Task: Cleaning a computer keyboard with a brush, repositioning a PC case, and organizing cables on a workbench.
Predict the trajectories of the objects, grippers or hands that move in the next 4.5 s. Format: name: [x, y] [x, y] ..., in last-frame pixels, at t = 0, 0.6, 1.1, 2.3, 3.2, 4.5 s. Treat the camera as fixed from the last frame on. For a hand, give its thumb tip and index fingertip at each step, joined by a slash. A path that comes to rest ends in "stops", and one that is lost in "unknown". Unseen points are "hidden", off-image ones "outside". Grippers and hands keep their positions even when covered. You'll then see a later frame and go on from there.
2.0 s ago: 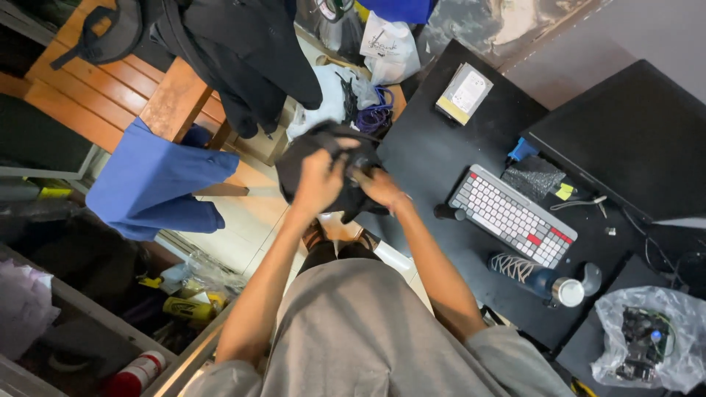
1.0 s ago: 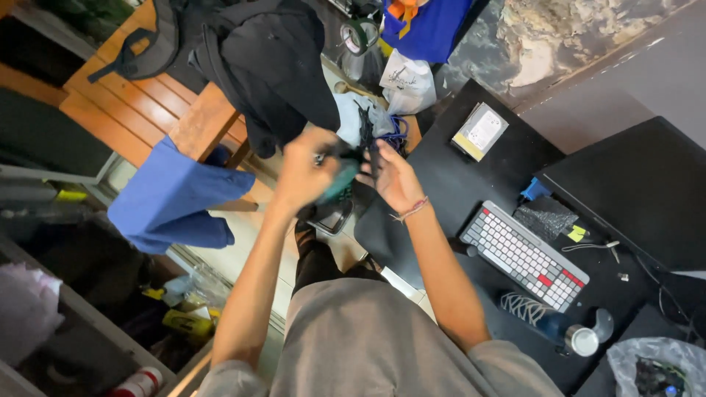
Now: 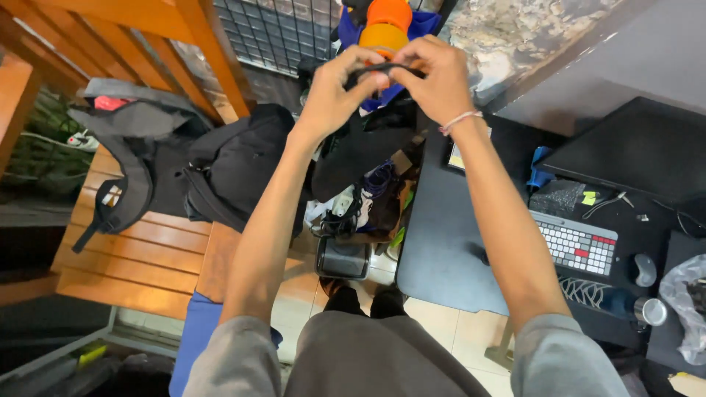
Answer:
black fabric bag: [362, 146] [369, 135] [337, 133] [337, 133] [337, 133] hidden
dark blue bottle with silver cap: [610, 301] [610, 301] [610, 301] [608, 295] [476, 190] [426, 186]
small black cylindrical brush: [499, 260] [499, 260] [499, 260] [499, 260] [499, 260] [454, 237]
left hand: [386, 78]/[382, 66] [371, 61]/[367, 70] [454, 175]/[455, 174] [627, 314]/[635, 285] [513, 191]/[510, 177] [466, 241]/[453, 231]
right hand: [391, 67]/[393, 65] [385, 55]/[384, 57] [448, 185]/[445, 190] [615, 326]/[625, 277] [479, 193]/[479, 174] [458, 249]/[453, 226]

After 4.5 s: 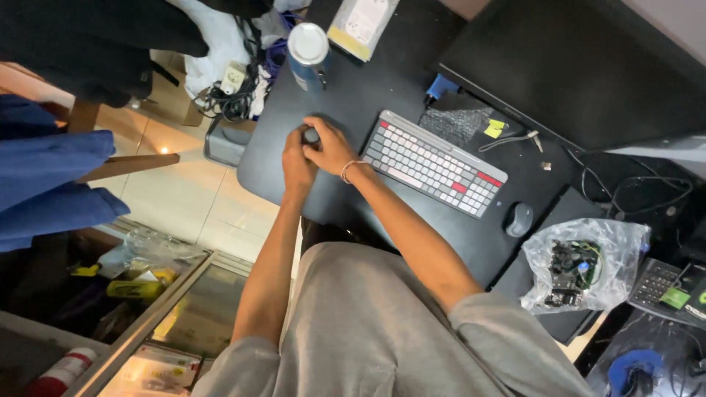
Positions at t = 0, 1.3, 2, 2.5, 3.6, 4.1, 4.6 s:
motherboard with plastic bag: [575, 269] [575, 269] [568, 276] [553, 271] [565, 276] stops
gray wireless mouse: [518, 218] [518, 218] [518, 218] [518, 218] [527, 222] [504, 206] [476, 215]
left hand: [320, 144]/[306, 128] [470, 234]/[476, 229] [564, 254]/[574, 245] [553, 252]/[557, 247] [532, 240]/[558, 213] [514, 230]/[522, 192] [481, 237]/[493, 202]
right hand: [303, 149]/[303, 120] [491, 241]/[508, 233] [575, 318]/[579, 317] [566, 310]/[555, 307] [566, 301]/[555, 313] [541, 265]/[543, 283] [493, 233]/[492, 241]

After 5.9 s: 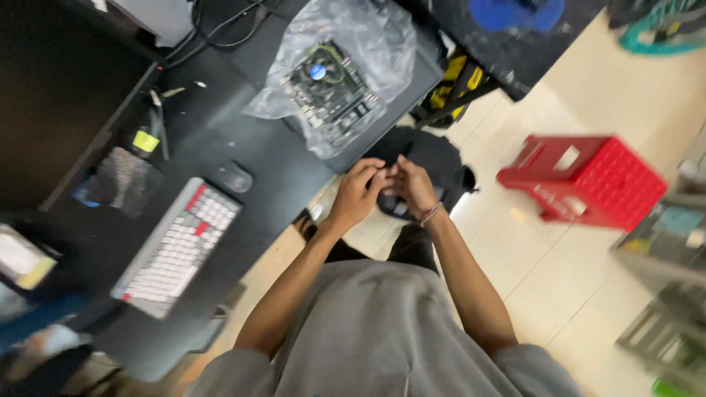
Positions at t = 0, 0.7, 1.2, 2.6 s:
motherboard with plastic bag: [331, 90] [331, 90] [331, 92] [344, 116]
left hand: [380, 172]/[382, 177] [370, 150]/[364, 145] [308, 124]/[301, 126] [271, 139]/[298, 132]
right hand: [399, 157]/[392, 173] [413, 103]/[405, 103] [364, 87]/[365, 80] [366, 84]/[368, 99]

